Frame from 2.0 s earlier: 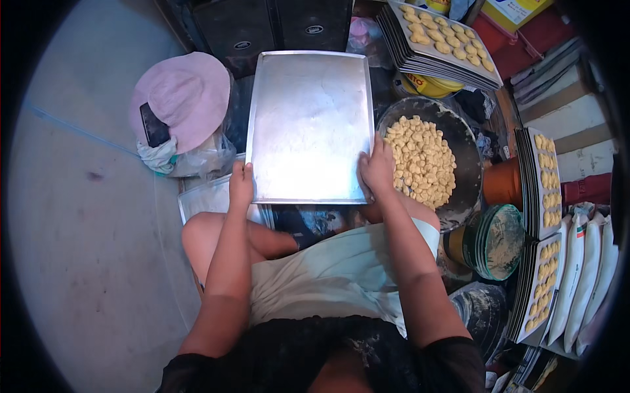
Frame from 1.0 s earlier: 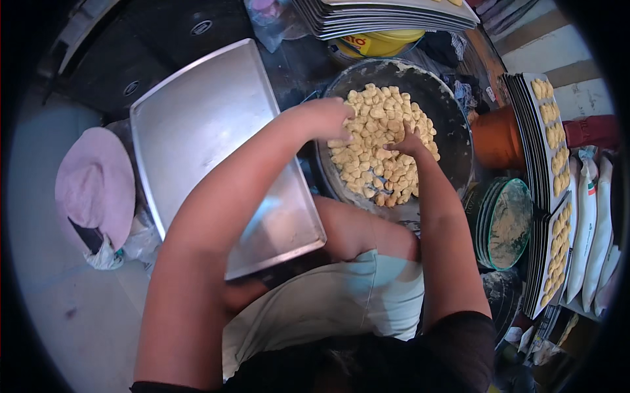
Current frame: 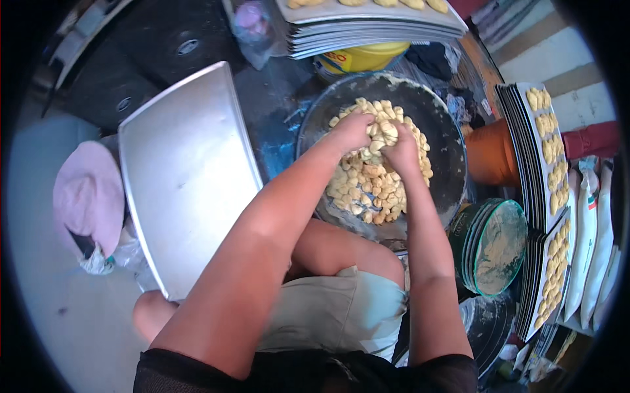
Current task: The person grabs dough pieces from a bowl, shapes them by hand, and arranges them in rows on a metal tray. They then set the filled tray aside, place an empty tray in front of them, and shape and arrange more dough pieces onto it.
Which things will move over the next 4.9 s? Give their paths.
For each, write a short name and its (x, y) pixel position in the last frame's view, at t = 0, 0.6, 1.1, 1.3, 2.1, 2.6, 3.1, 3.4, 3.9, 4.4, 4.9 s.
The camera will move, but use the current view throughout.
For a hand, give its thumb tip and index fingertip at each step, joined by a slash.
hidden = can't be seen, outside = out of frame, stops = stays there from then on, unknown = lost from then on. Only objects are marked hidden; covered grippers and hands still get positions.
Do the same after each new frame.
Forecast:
large clump of dough pieces: (379, 136) (181, 189) (187, 192) stops
dough piece: hidden hidden hidden (154, 133) (147, 127) (143, 124) (144, 122) (144, 120) (145, 117) (135, 123) (135, 123)
dough piece: hidden hidden hidden hidden hidden (190, 150) (213, 85) (214, 81) (210, 81) stops
left hand: (367, 142)/(371, 124) (178, 204)/(176, 176) (183, 169)/(181, 162) (163, 144)/(156, 140) (164, 113)/(162, 98) (180, 103)/(177, 89) (158, 120)/(151, 100) (161, 117)/(156, 98) (152, 121)/(149, 102) (180, 180)/(183, 165) (146, 139)/(147, 130)
right hand: (383, 146)/(387, 123) (213, 202)/(190, 157) (191, 160)/(184, 147) (193, 139)/(183, 124) (181, 163)/(175, 157) (197, 153)/(189, 147) (225, 92)/(218, 78) (219, 93)/(212, 77) (200, 99)/(195, 73) (211, 134)/(209, 121) (172, 126)/(168, 117)

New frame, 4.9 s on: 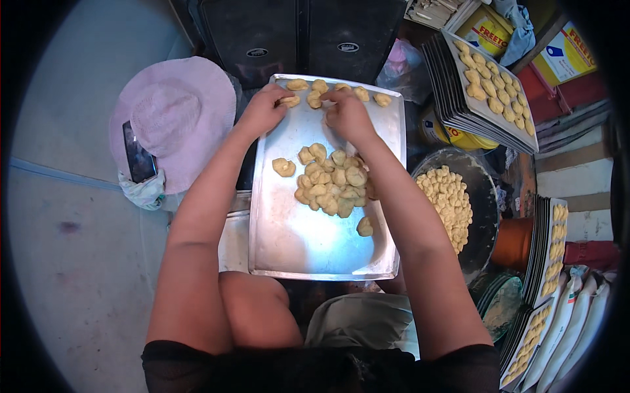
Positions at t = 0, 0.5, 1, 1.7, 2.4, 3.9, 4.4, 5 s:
left hand: (284, 105)/(289, 97) (309, 111)/(311, 100) (337, 112)/(342, 102) (316, 163)/(319, 146) (283, 119)/(286, 107) (354, 127)/(356, 121) (361, 131)/(367, 126) (320, 168)/(322, 162)
right hand: (326, 112)/(325, 101) (327, 119)/(330, 108) (358, 112)/(363, 105) (362, 160)/(360, 143) (319, 119)/(313, 106) (374, 135)/(380, 122) (353, 177)/(351, 161) (358, 149)/(363, 138)

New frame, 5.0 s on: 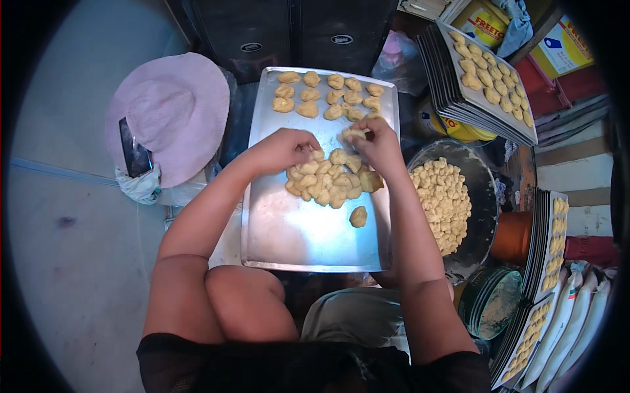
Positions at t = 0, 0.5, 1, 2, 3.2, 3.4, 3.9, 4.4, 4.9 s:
left hand: (312, 159)/(314, 153) (276, 122)/(280, 114) (323, 136)/(333, 127) (298, 166)/(300, 157) (306, 145)/(310, 138) (321, 149)/(326, 143) (346, 156)/(350, 147) (342, 181)/(347, 175) (275, 153)/(279, 145)
right hand: (351, 140)/(356, 129) (339, 160)/(339, 149) (348, 153)/(353, 138) (367, 136)/(380, 132) (333, 174)/(340, 167) (342, 152)/(350, 145) (369, 156)/(370, 150) (373, 159)/(373, 150) (303, 165)/(308, 154)

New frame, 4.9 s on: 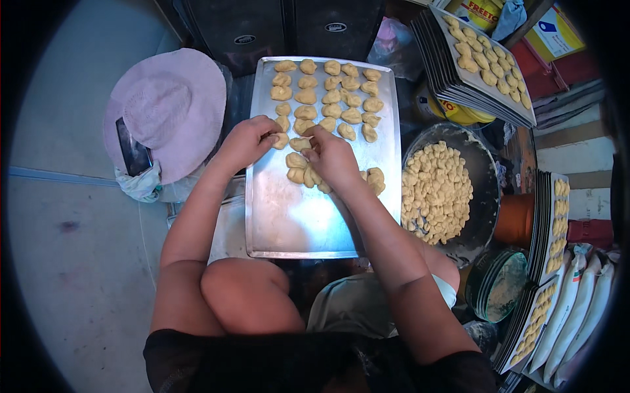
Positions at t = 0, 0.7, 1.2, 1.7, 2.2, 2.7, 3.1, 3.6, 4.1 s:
left hand: (275, 142)/(278, 135) (310, 158)/(316, 146) (342, 161)/(349, 152) (297, 195)/(308, 176) (283, 174)/(287, 157) (300, 176)/(306, 155) (340, 179)/(345, 168) (331, 212)/(337, 204) (276, 202)/(279, 187)
right hand: (303, 153)/(308, 142) (338, 173)/(337, 164) (361, 182)/(363, 170) (368, 192)/(373, 175) (316, 182)/(321, 166) (336, 179)/(351, 165) (356, 179)/(366, 164) (372, 176)/(378, 157) (307, 202)/(310, 185)

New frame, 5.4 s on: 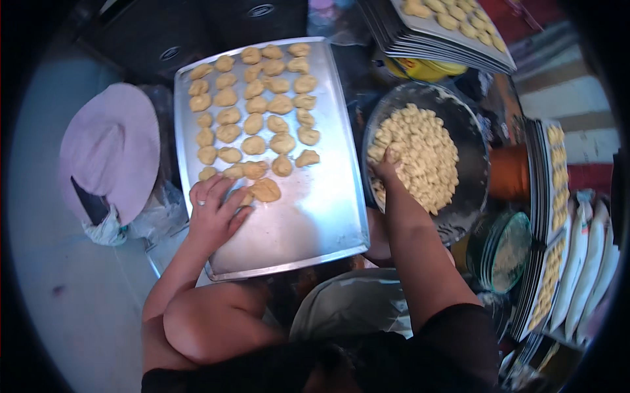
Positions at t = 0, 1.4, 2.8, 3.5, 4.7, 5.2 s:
small handful of dough pieces: (386, 155) (201, 237) (245, 232) (267, 233) (273, 237) (249, 228)
dough piece: hidden hidden hidden hidden (291, 221) (321, 172)
left hand: (247, 210)/(245, 193) (176, 228)/(190, 218) (225, 218)/(245, 200) (252, 212)/(265, 206) (274, 221)/(271, 209) (238, 208)/(237, 198)
right hand: (368, 161)/(389, 146) (205, 211)/(195, 195) (266, 216)/(262, 205) (276, 235)/(263, 209) (292, 226)/(287, 202) (335, 164)/(332, 158)

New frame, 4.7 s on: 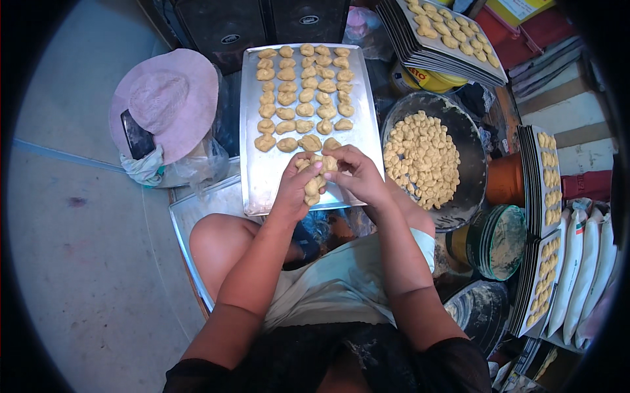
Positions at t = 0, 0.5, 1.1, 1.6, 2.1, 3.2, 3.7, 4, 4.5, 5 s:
small handful of dough pieces: (312, 179) (291, 172) (285, 187) (257, 186) (260, 184) (305, 184) hidden hidden hidden hidden
dough piece: (330, 164) (352, 142) (355, 141) (355, 141) (355, 141) (355, 141) (355, 141) (355, 141) (350, 147) (347, 143)
left hand: (316, 163)/(314, 156) (287, 152)/(286, 148) (291, 170)/(291, 164) (256, 173)/(253, 158) (252, 167)/(264, 163) (309, 178)/(313, 166) (313, 182)/(312, 174) (311, 179)/(311, 169) (305, 157)/(307, 150) (302, 147)/(306, 141)
right hand: (329, 171)/(328, 152) (362, 138)/(361, 134) (302, 183)/(294, 155) (276, 169)/(271, 151) (295, 172)/(293, 153) (338, 167)/(341, 154) (361, 170)/(360, 159) (358, 161)/(358, 151) (348, 138)/(350, 128) (354, 143)/(352, 135)

